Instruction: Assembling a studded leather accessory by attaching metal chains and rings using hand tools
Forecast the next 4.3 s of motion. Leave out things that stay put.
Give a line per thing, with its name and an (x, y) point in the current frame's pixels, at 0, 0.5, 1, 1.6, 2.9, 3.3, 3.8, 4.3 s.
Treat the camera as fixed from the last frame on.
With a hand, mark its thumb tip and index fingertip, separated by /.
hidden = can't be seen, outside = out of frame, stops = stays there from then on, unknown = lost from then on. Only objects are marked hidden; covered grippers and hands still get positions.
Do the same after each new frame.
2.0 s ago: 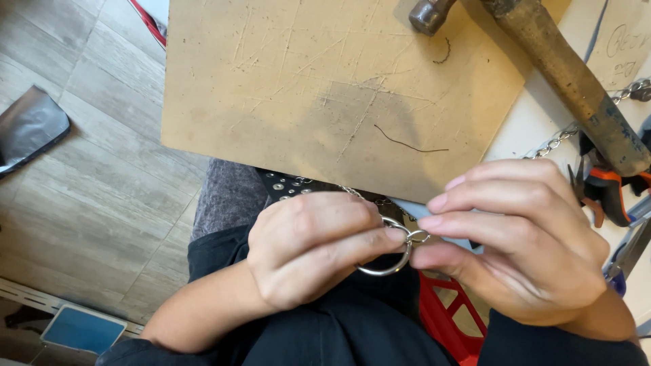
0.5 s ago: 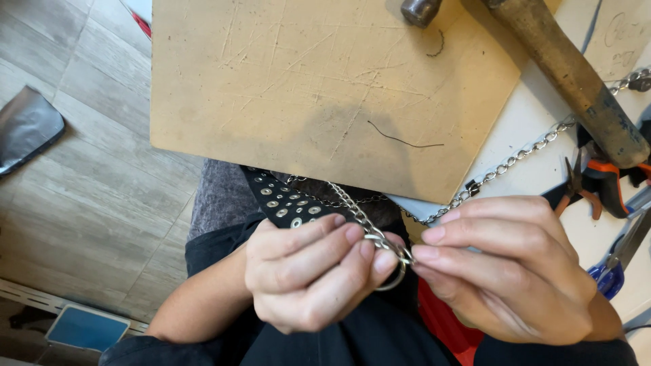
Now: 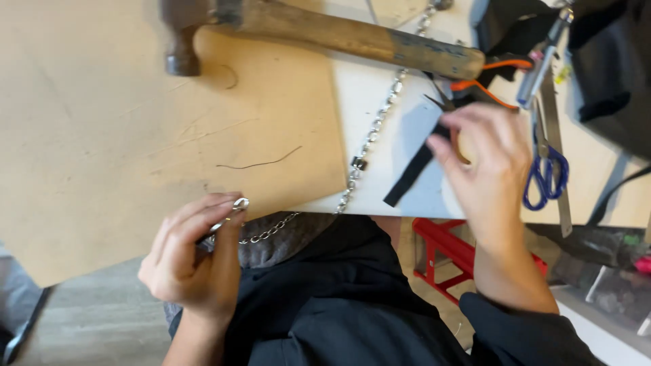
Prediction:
studded leather strap with metal ring and chain: (219, 228) (219, 224) (209, 230) (241, 252) (299, 340) (304, 336) (307, 345) (321, 319)
red-handled needle-nose pliers: (448, 107) (448, 107) (460, 137) stops
small black leather scrap: (358, 164) (358, 164) (358, 164) (350, 168) (323, 301) (333, 295) (338, 313) (345, 287)
left hand: (239, 200)/(227, 209) (235, 196)/(225, 208) (226, 206)/(217, 217) (259, 233)/(245, 241) (288, 346)/(301, 324) (299, 337)/(309, 324) (322, 339)/(318, 313) (326, 317)/(327, 295)
right hand: (426, 138)/(445, 121) (445, 148)/(472, 114) (464, 167)/(480, 128) (360, 170)/(359, 169) (317, 317)/(320, 296) (327, 312)/(331, 290) (338, 334)/(340, 303) (348, 303)/(351, 286)

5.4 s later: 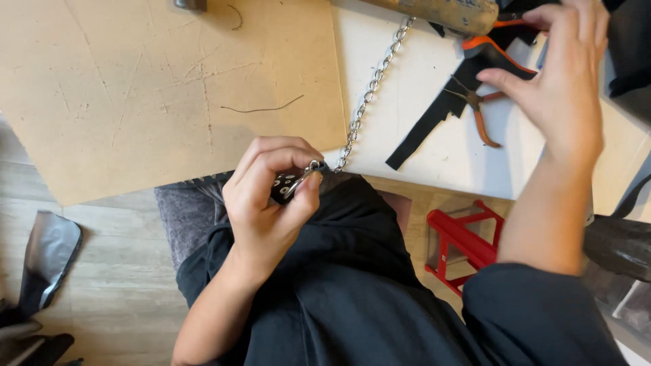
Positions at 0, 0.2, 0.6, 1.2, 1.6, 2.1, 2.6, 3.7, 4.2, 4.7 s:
studded leather strap with metal ring and chain: (295, 183) (292, 178) (284, 175) (289, 178) (293, 169) (310, 168) (321, 180) (325, 174) (331, 181) (332, 185)
orange and black pliers: (493, 46) (495, 47) (525, 99) (389, 155) (384, 150) (385, 155) (390, 168) stops
small black leather scrap: (321, 166) (320, 159) (313, 151) (321, 158) (315, 142) (329, 146) (336, 160) (343, 156) (347, 153) (347, 159)
left hand: (316, 167)/(312, 166) (311, 160)/(308, 157) (305, 155)/(300, 149) (307, 160)/(297, 156) (308, 148)/(298, 142) (320, 153)/(316, 140) (326, 166)/(327, 157) (330, 156)/(331, 141) (333, 160)/(338, 147) (337, 167)/(336, 155)
right hand: (475, 79)/(527, 23) (501, 68)/(528, 45) (536, 132)/(530, 124) (395, 190)/(411, 178) (393, 186)/(404, 172) (403, 185)/(423, 174) (399, 195)/(431, 182) (402, 197)/(409, 170) (397, 201)/(411, 175) (394, 182)/(424, 178)

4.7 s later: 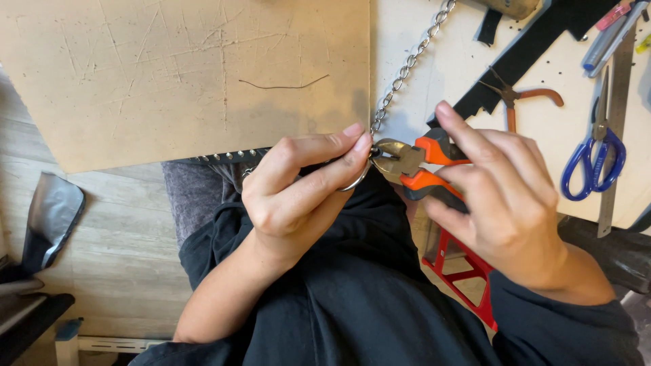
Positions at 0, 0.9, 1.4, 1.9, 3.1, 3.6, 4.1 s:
studded leather strap with metal ring and chain: (355, 178) (371, 179) (367, 137) (347, 134) (301, 111) (299, 103) (308, 124)
red-handled needle-nose pliers: (513, 99) (513, 99) (513, 99) (510, 100) (165, 99) (192, 105) (203, 146)
orange and black pliers: (423, 166) (431, 160) (446, 140) (409, 127) (356, 55) (357, 48) (384, 72)
small black leather scrap: (374, 150) (395, 154) (416, 121) hidden (309, 63) (314, 62) (336, 99)
left hand: (362, 158)/(364, 145) (364, 173)/(373, 150) (440, 237)/(428, 227) (507, 112)/(551, 87) (179, 132)/(91, 52) (184, 127)/(133, 55) (221, 167)/(152, 124)
right hand: (420, 179)/(453, 178) (415, 177)/(450, 130) (432, 155)/(472, 111) (399, 155)/(432, 112) (348, 80)/(373, 10) (348, 63)/outside (375, 58)/(400, 12)

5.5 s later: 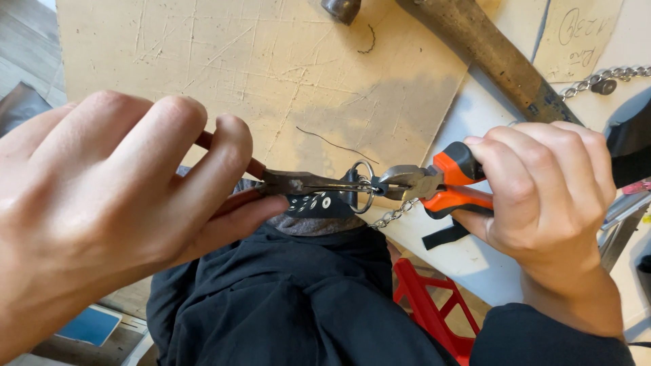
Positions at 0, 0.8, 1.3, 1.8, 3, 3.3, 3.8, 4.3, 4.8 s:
studded leather strap with metal ring and chain: (348, 195) (343, 191) (340, 189) (338, 196) (337, 207) (340, 207) (343, 207) (345, 206) (347, 160)
red-handled needle-nose pliers: (275, 183) (276, 178) (275, 180) (278, 179) (279, 187) (280, 191) (281, 195) (287, 193) (257, 78)
orange and black pliers: (442, 185) (432, 178) (427, 175) (430, 182) (430, 195) (434, 197) (438, 198) (445, 197) (436, 137)
small black leather scrap: (379, 186) (373, 180) (367, 176) (370, 183) (366, 200) (369, 202) (371, 204) (378, 201) (384, 129)
left hand: (291, 186)/(213, 135) (287, 175)/(219, 140) (288, 187)/(224, 151) (288, 185)/(222, 156) (287, 199)/(224, 169) (287, 205)/(229, 174) (285, 206)/(243, 187) (291, 199)/(239, 169) (287, 112)/(244, 4)
right hand: (445, 181)/(481, 141) (433, 183)/(473, 136) (420, 204)/(463, 135) (423, 199)/(463, 143) (433, 227)/(459, 153) (428, 215)/(465, 157) (433, 211)/(475, 157) (441, 198)/(475, 154) (442, 150)/(463, 113)

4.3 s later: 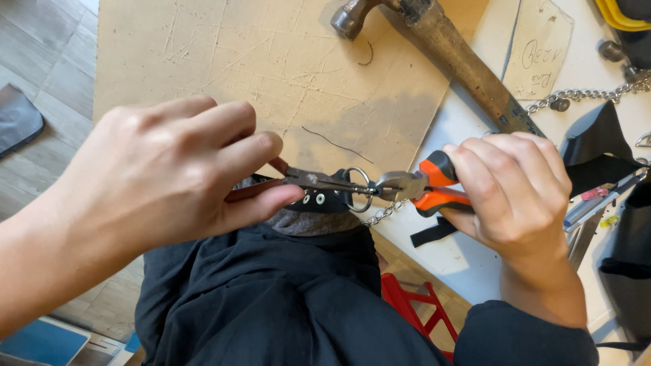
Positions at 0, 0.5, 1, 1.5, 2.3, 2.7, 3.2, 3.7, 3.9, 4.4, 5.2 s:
studded leather strap with metal ring and chain: (343, 195) (343, 159) (352, 141) (316, 141) (262, 233) (252, 282) (270, 280) (272, 296) (273, 298) (263, 285) (263, 269)
red-handled needle-nose pliers: (295, 178) (269, 81) (269, 70) stops
orange and black pliers: (429, 187) (421, 141) (414, 140) (427, 137) (415, 139) stops
small black leather scrap: (373, 188) (377, 132) (369, 126) (386, 121) (377, 120) stops
left hand: (299, 183)/(254, 156) (294, 113)/(265, 19) (349, 126)/(343, 129) (311, 114)/(314, 122) (234, 239)/(266, 234) (204, 303)/(243, 287) (272, 338)/(261, 279) (244, 314)/(271, 288) (254, 310)/(272, 289) (271, 296)/(266, 280) (264, 278)/(269, 261)
right hand: (426, 188)/(454, 150) (426, 153)/(444, 120) (415, 168)/(429, 115) (429, 164)/(453, 114) (304, 252)/(311, 226) (307, 282)/(314, 264) (316, 306)/(321, 291) (319, 298)/(313, 290) (313, 299)/(311, 292) (305, 302)/(298, 268) (298, 275)/(296, 254)

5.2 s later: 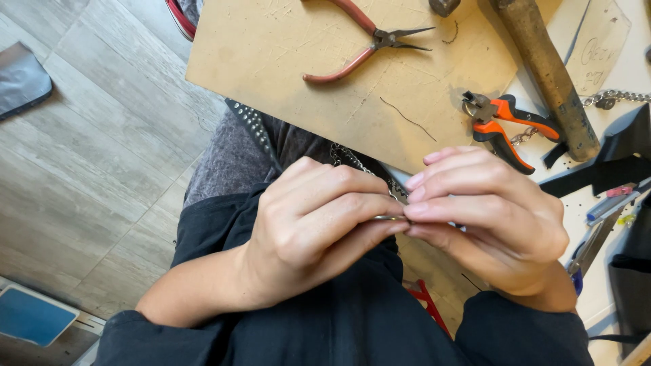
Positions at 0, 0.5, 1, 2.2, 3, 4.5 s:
studded leather strap with metal ring and chain: (387, 217) (402, 178) (380, 209) (332, 137) (338, 216) (362, 229)
red-handled needle-nose pliers: (371, 40) (371, 40) (371, 40) (371, 40) (430, 76) (448, 230)
left hand: (400, 220)/(399, 207) (411, 233)/(408, 187) (402, 219)/(409, 193) (348, 131)/(346, 126) (342, 208)/(349, 195) (365, 224)/(377, 209)
right hand: (411, 225)/(416, 205) (428, 183)/(430, 175) (416, 203)/(420, 206) (342, 88)/(334, 24) (431, 127)/(482, 64) (435, 232)/(442, 198)

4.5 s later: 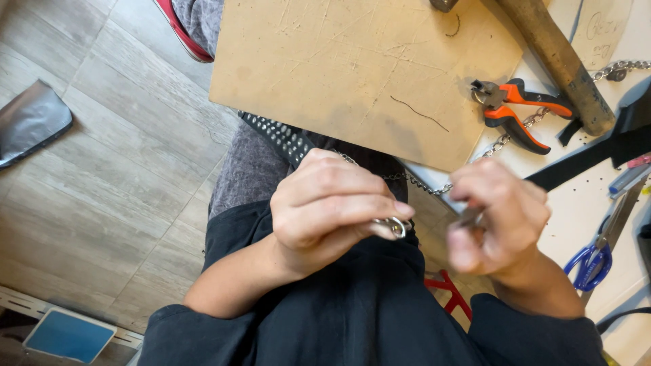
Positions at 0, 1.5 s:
studded leather strap with metal ring and chain: (389, 224) (377, 213)
red-handled needle-nose pliers: (470, 218) (472, 142)
wooden-handled claw hammer: (544, 43) (577, 209)
right hand: (457, 220)/(460, 188) (552, 240)/(600, 216)

